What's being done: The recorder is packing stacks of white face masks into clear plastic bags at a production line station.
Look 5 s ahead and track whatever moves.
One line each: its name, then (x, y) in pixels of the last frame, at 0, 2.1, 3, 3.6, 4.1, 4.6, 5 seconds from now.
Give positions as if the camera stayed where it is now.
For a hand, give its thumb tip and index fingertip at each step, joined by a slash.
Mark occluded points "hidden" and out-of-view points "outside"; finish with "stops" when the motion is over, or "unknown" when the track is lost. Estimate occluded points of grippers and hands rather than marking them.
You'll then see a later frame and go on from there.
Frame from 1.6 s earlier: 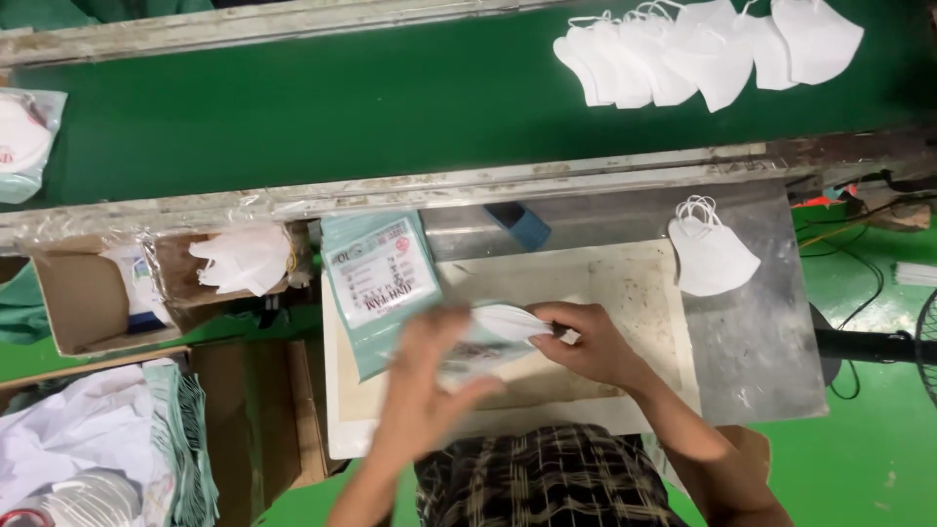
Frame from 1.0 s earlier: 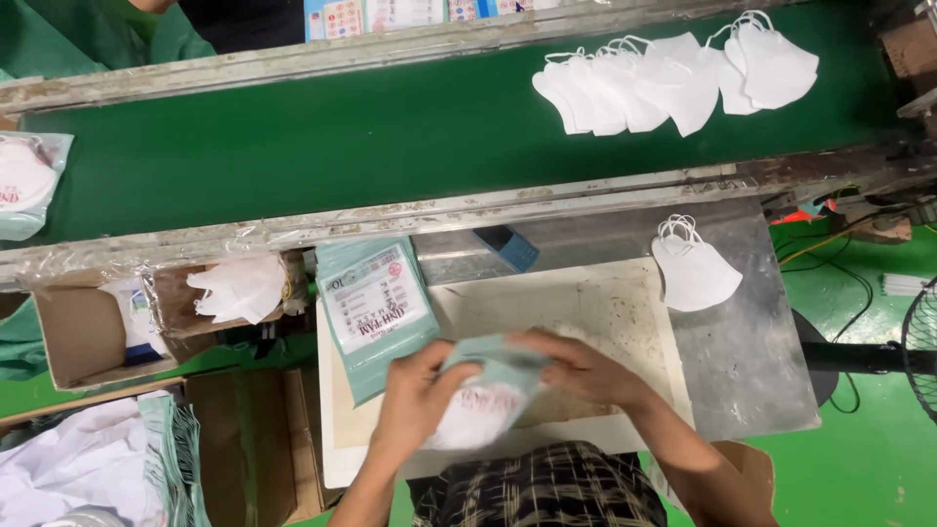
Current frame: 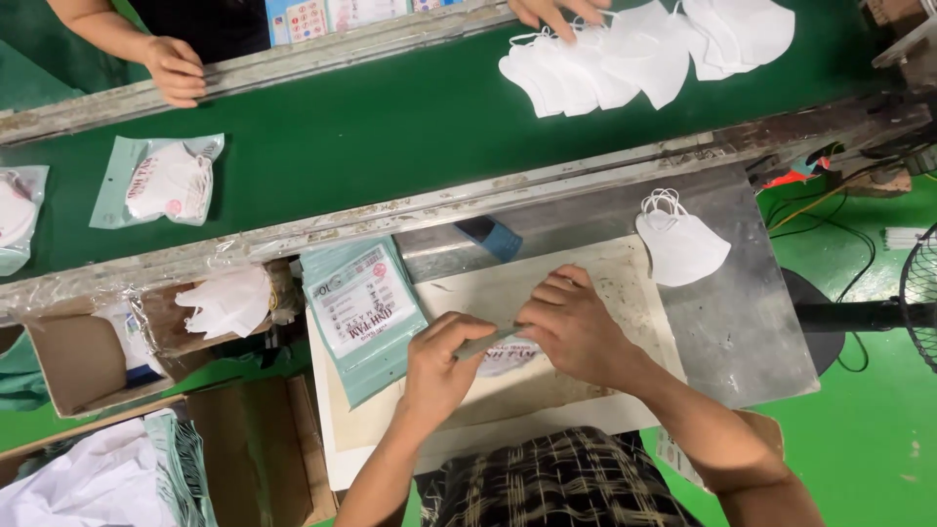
green and clear plastic bag of masks: (498, 351) (104, 164) stops
stack of white face masks: (739, 32) (739, 32) (607, 79) (549, 298) (530, 321) (479, 378) (545, 403)
left hand: (491, 343)/(490, 329) (545, 337)/(547, 332) (563, 73)/(525, 78) (528, 341)/(509, 257) (536, 353)/(495, 286) (495, 390)/(497, 343) (490, 377)/(492, 354)

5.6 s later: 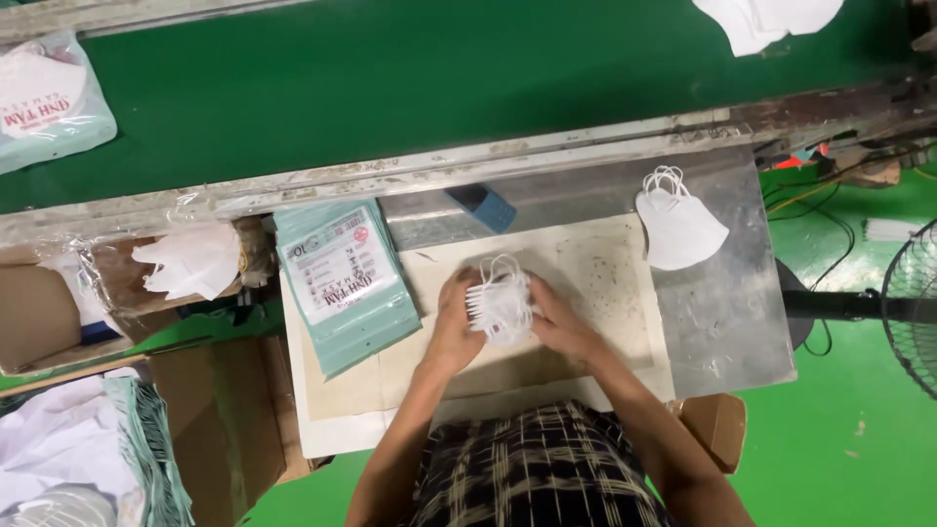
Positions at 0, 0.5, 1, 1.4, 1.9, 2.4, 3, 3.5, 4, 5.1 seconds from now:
stack of white face masks: (502, 305) (487, 314) (416, 347) (451, 352) (462, 324) (420, 338) (427, 370) (453, 371) (454, 309) (297, 80)
green and clear printed plastic bag: (347, 284) (347, 284) (338, 286) (389, 268) (397, 290) (415, 335) (444, 349) (462, 354) (457, 294) (298, 94)
left hand: (487, 322)/(478, 278) (377, 319)/(376, 309) (359, 339)/(357, 333) (415, 339)/(414, 336) (456, 335)/(435, 304) (493, 356)/(497, 342) (429, 329)/(429, 313) (455, 327)/(452, 311) (399, 273)/(408, 277) (587, 359)/(586, 348)
right hand: (517, 318)/(509, 277) (509, 296)/(502, 283) (445, 313)/(435, 302) (473, 309)/(468, 296) (497, 295)/(490, 273) (498, 319)/(490, 305) (510, 320)/(498, 304) (501, 310)/(505, 302) (515, 279)/(523, 245) (526, 283)/(535, 262)

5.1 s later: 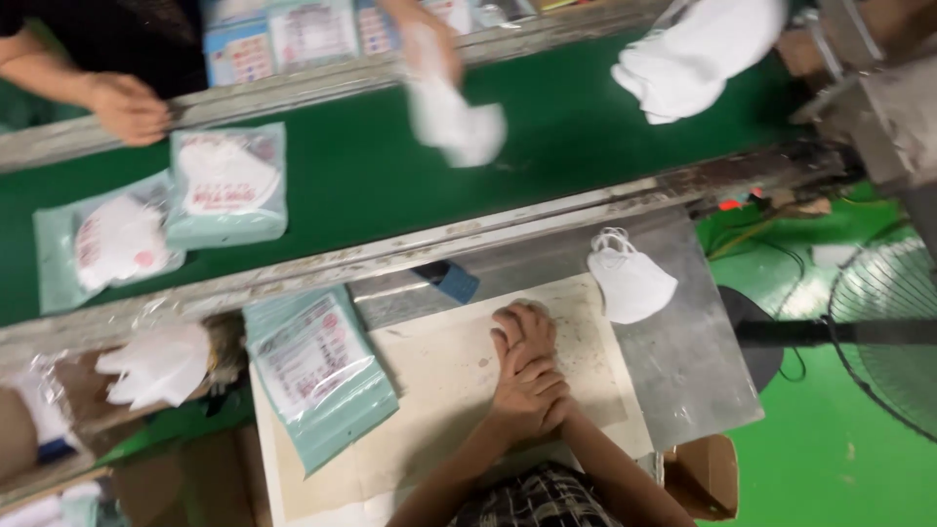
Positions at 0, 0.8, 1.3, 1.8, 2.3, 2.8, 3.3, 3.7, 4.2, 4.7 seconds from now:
stack of white face masks: (688, 66) (688, 66) (688, 66) (688, 66) (688, 66) (531, 97) (525, 350) (468, 355) (456, 320) (456, 320)
single white face mask: hidden hidden hidden hidden hidden hidden hidden hidden (484, 365) (435, 399)
left hand: (566, 402)/(563, 391) (568, 391)/(570, 382) (570, 389)/(573, 382) (573, 390)/(577, 382) (471, 251)/(469, 249) (515, 105)/(473, 105) (510, 378)/(492, 317) (464, 369)/(434, 330) (471, 392)/(447, 363) (408, 417)/(375, 386)
right hand: (496, 335)/(502, 313) (502, 332)/(506, 311) (502, 332)/(508, 312) (501, 334)/(507, 314) (544, 279)/(550, 259) (561, 142)/(563, 119) (551, 330)/(547, 276) (510, 333)/(519, 330) (498, 378)/(488, 364) (503, 356)/(496, 353)

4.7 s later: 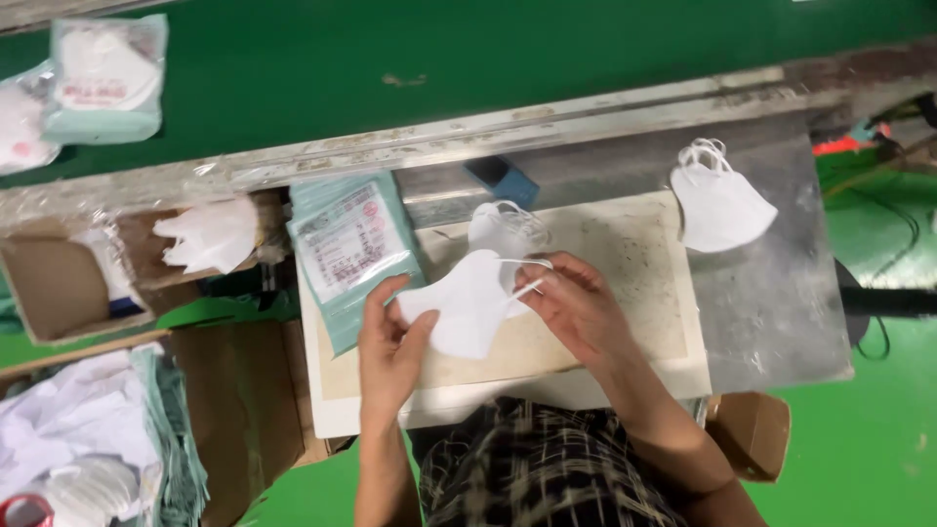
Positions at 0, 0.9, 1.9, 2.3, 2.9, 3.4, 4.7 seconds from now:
single white face mask: (466, 305) (455, 316) (442, 297) (441, 303) (472, 302) (451, 325) (451, 382)
left hand: (435, 315)/(407, 278) (446, 339)/(448, 330) (457, 348)/(457, 330) (258, 372)/(258, 360) (244, 392)/(236, 360) (363, 344)/(363, 343) (399, 374)/(399, 377)
right hand: (545, 277)/(538, 271) (483, 318)/(471, 308) (486, 320)/(466, 319) (598, 271)/(601, 279) (675, 212)/(692, 196) (590, 242)/(494, 268) (474, 395)/(471, 263)

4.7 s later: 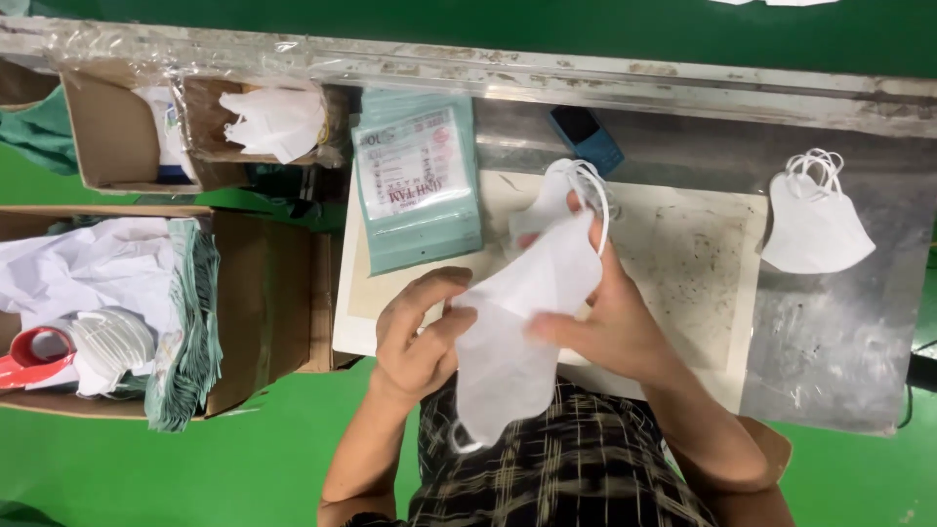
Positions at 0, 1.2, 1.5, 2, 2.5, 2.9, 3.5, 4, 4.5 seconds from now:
stack of white face masks: (553, 202) (553, 202) (553, 202) (581, 229) (578, 234) (611, 222) (623, 262) (615, 274) (615, 295)
single white face mask: (515, 325) (486, 260) (575, 322) (563, 252) hidden hidden hidden hidden hidden
left hand: (460, 306)/(464, 309) (496, 329)/(505, 318) (545, 346)/(539, 304) (519, 233)/(523, 187) (528, 225)/(524, 200) (569, 248)/(517, 197) (578, 285)/(558, 220) (569, 314)/(568, 242) (578, 309)/(579, 256)
right hand: (536, 343)/(562, 207) (576, 339)/(585, 230) (586, 335)/(584, 283) (583, 258)/(603, 241) (569, 271)/(593, 250) (665, 272)/(686, 237) (634, 285)/(615, 261) (595, 301)/(607, 260) (568, 352)/(614, 244)

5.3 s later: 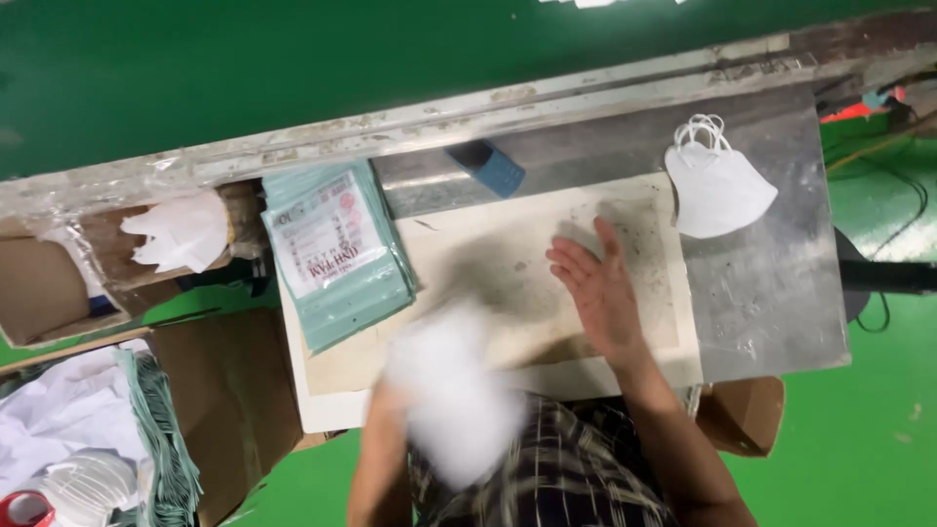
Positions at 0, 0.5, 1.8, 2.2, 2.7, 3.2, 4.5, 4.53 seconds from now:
stack of white face masks: (457, 392) (497, 300) (432, 313) (477, 307) (425, 283) (463, 310) (476, 333) (476, 333)
green and clear printed plastic bag: (340, 253) (340, 253) (309, 278) (400, 240) (325, 307) (421, 325) (469, 328) (469, 328)
left hand: (490, 353)/(488, 327) (473, 327)/(467, 302) (373, 322)/(368, 317) (447, 338)/(437, 329) (423, 312)/(399, 279) (496, 412)/(485, 377) (448, 317)/(442, 304) (450, 317)/(444, 303)
right hand: (613, 248)/(597, 218) (519, 324)/(522, 275) (438, 291)/(427, 281) (489, 286)/(483, 282) (477, 297)/(471, 243) (506, 313)/(493, 289) (512, 295)/(517, 290) (513, 295)/(518, 289)

